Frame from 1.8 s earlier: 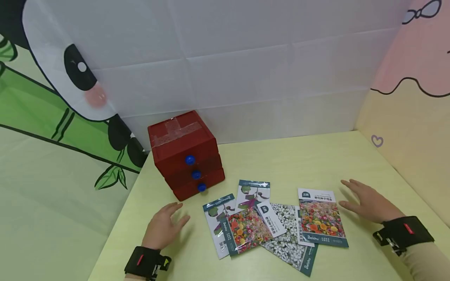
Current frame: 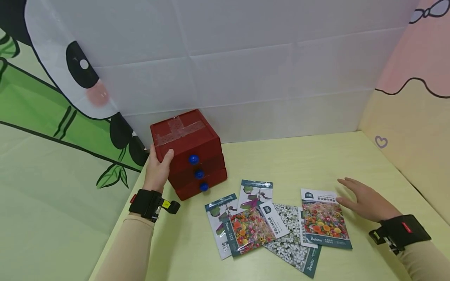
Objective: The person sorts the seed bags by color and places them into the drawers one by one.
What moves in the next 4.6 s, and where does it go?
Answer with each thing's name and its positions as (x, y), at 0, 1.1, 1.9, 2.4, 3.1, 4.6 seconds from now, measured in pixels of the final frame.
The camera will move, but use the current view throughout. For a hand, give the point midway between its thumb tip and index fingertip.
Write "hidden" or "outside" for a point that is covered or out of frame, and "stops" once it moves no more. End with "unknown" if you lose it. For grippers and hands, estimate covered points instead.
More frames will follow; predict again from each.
red three-drawer cabinet: (189, 154) (197, 153) (215, 147) (225, 143) (238, 139) (250, 133)
red drawer with blue knob: (192, 156) (199, 157) (215, 150) (225, 147) (238, 143) (251, 138)
left hand: (158, 144) (163, 145) (182, 137) unknown
right hand: (330, 190) (329, 190) (329, 186) (322, 185) (291, 159) (242, 118)

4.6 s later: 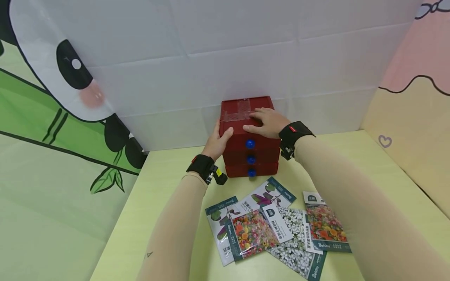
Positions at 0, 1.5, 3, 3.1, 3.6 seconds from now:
left hand: (220, 122) (219, 123) (246, 146) stops

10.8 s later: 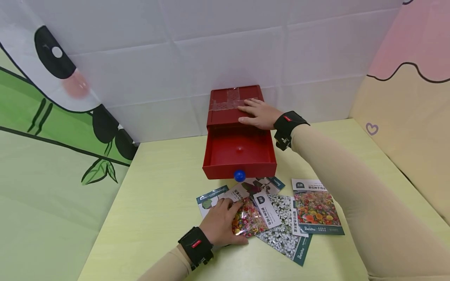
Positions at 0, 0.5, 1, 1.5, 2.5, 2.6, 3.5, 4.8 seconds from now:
multicolored flower seed bag: (250, 218) (252, 218) (254, 219) (258, 224) (256, 213) (254, 210) (243, 168) (238, 149)
left hand: (240, 220) (240, 222) (240, 223) (244, 228) (236, 221) (234, 218) (223, 177) (222, 157)

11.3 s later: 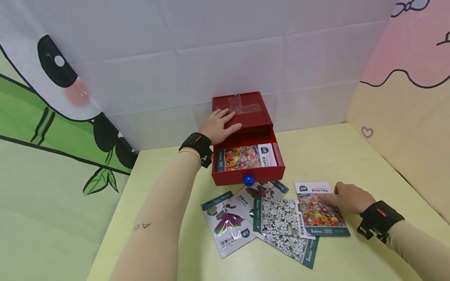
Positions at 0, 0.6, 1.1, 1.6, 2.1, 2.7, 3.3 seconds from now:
multicolored flower seed bag: (321, 209) (321, 210) (321, 210) (321, 209) (321, 203) (323, 194) (327, 169)
right hand: (320, 198) (320, 206) (320, 206) (321, 204) (321, 190) (326, 177) (335, 152)

